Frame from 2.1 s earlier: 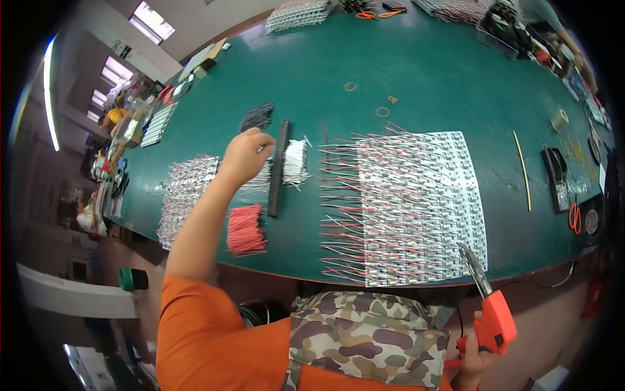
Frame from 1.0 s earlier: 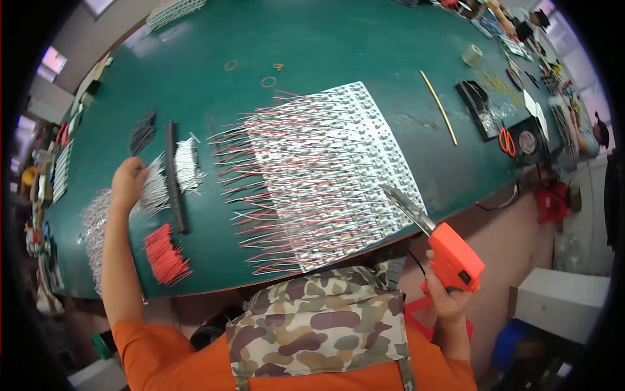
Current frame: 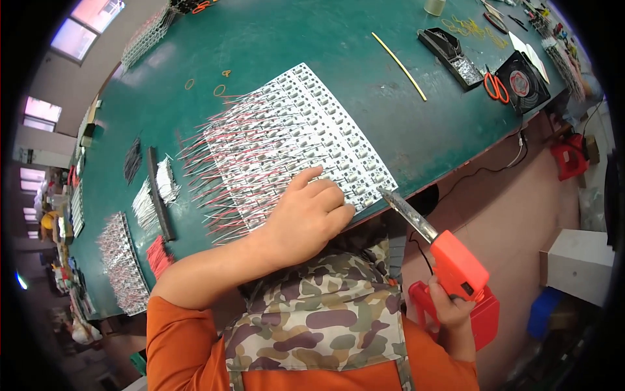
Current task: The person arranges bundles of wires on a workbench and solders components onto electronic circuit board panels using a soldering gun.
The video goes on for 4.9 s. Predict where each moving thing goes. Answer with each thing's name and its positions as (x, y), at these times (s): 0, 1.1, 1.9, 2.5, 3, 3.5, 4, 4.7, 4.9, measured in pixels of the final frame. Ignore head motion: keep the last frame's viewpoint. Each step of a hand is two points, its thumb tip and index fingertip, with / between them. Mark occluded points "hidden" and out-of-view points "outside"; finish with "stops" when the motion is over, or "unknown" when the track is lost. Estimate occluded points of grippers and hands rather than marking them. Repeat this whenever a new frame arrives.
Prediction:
orange soldering gun: (455, 260) (437, 267) (449, 259) (484, 191) (463, 191) (462, 196) (470, 189) (471, 181) (471, 178)
right hand: (431, 285)/(438, 272) (422, 290)/(440, 258) (435, 288)/(435, 271) (479, 229)/(468, 190) (465, 222)/(442, 202) (455, 224)/(442, 201) (463, 215)/(444, 201) unknown

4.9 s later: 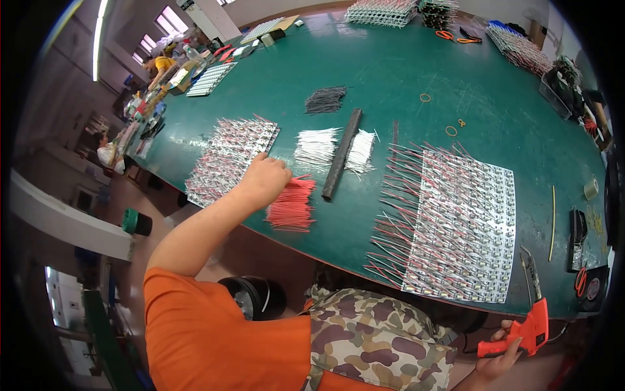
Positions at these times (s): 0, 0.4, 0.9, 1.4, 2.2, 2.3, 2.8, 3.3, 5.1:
orange soldering gun: (534, 325) (533, 326) (532, 328) (533, 328) (538, 322) (542, 319) (545, 304) (549, 290) (522, 223)
small bunch of red wires: (300, 181) (299, 179) (297, 164) (302, 164) (382, 139) (392, 137) (434, 126) (455, 114) (500, 167)
left hand: (279, 179)/(280, 182) (274, 181)/(277, 182) (288, 170)/(286, 170) (296, 168)/(295, 173) (383, 125)/(378, 123) (384, 126)/(379, 125) (411, 132)/(407, 131) (426, 114)/(429, 114) (476, 174)/(477, 174)
right hand: (522, 338)/(519, 322) (521, 338)/(518, 323) (519, 341)/(518, 325) (519, 340)/(520, 324) (526, 336)/(521, 322) (529, 332)/(527, 317) (534, 318)/(527, 306) (529, 306)/(536, 288) (512, 246)/(524, 223)

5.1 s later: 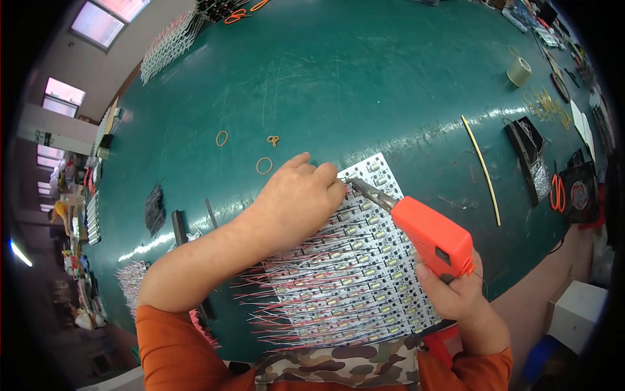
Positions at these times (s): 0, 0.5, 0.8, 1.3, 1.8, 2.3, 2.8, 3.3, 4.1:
orange soldering gun: (427, 229) (434, 229) (433, 230) (444, 246) (433, 247) (432, 249) (442, 250) (446, 260) (437, 265)
small bunch of red wires: (346, 188) (347, 187) (347, 188) (351, 199) (350, 201) (352, 205) (354, 208) (356, 212) (357, 214)
left hand: (326, 198)/(331, 193) (324, 198)/(329, 193) (324, 197)/(329, 192) (327, 207)/(339, 196) (334, 212)/(338, 205) (332, 210)/(340, 201) (334, 210)/(339, 201) (345, 218)/(339, 213) (341, 224)/(347, 214)
right hand: (421, 271)/(429, 227) (423, 272)/(427, 240) (422, 272)/(429, 238) (434, 286)/(435, 256) (423, 286)/(432, 249) (423, 285)/(435, 244) (426, 293)/(436, 259) (433, 298)/(441, 266) (426, 302)/(438, 263)

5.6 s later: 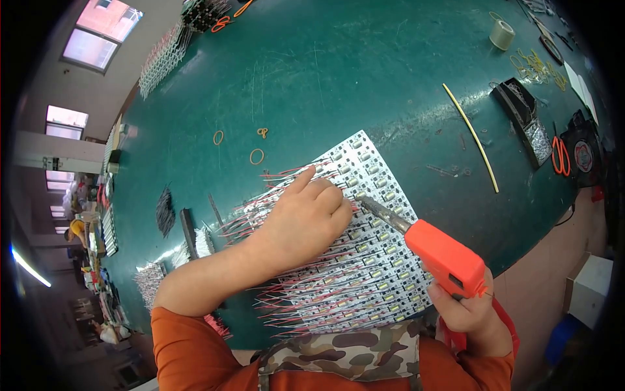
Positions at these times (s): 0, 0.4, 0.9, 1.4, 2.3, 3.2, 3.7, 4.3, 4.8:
orange soldering gun: (440, 253) (437, 253) (443, 255) (450, 258) (441, 271) (446, 274) (458, 281) (446, 285) (449, 288)
small bunch of red wires: (354, 207) (353, 207) (354, 207) (355, 211) (359, 219) (361, 219) (365, 227) stops
left hand: (343, 218)/(343, 210) (337, 221)/(345, 207) (337, 219)/(340, 211) (338, 218)/(341, 210) (343, 232)/(353, 219) (345, 231)/(353, 220) (344, 238)/(353, 224) (348, 243)/(358, 231) (350, 242)/(358, 231)
right hand: (432, 290)/(443, 246) (430, 289)/(439, 248) (433, 291)/(442, 247) (438, 295)/(451, 252) (432, 299)/(445, 261) (436, 302)/(450, 265) (443, 314)/(456, 276) (435, 311)/(449, 276) (437, 313)/(451, 277)

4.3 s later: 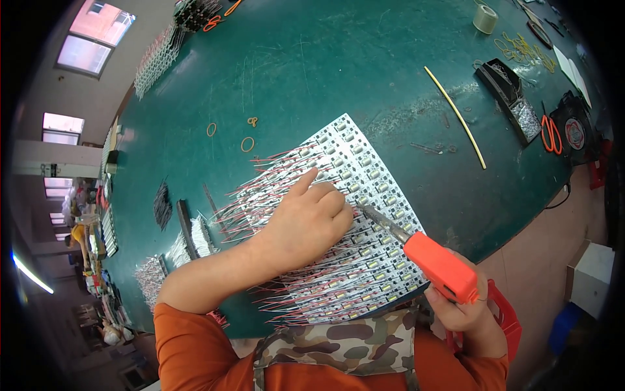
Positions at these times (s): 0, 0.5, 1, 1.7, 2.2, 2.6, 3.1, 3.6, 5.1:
orange soldering gun: (437, 263) (441, 266) (436, 265) (444, 266) (454, 269) (450, 277) (442, 276) (441, 277) (449, 291)
small bunch of red wires: (353, 210) (355, 210) (354, 210) (355, 208) (352, 210) (362, 220) (361, 220) hidden hidden
left hand: (337, 223)/(346, 211) (339, 222)/(347, 211) (339, 223)/(346, 211) (339, 221)/(343, 212) (336, 218)/(342, 209) (344, 233)/(352, 223) (347, 232)/(354, 224) (346, 233)/(350, 226) (352, 246)/(364, 233)
right hand: (429, 291)/(440, 253) (430, 293)/(442, 254) (426, 291)/(437, 254) (432, 294)/(446, 254) (440, 301)/(454, 261) (437, 305)/(451, 268) (432, 304)/(446, 268) (433, 303)/(446, 269) (441, 310)/(445, 288)

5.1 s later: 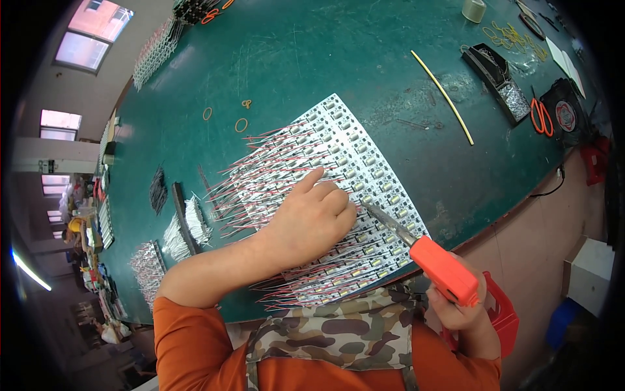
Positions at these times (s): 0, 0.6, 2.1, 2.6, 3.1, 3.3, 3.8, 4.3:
orange soldering gun: (441, 268) (441, 269) (447, 271) (458, 277) (446, 274) (441, 270) (437, 265) (437, 266)
right hand: (435, 288)/(437, 265) (432, 288)/(442, 259) (439, 289)/(440, 277) (441, 301)/(459, 269) (435, 293)/(438, 280) (428, 292)/(444, 260) stops

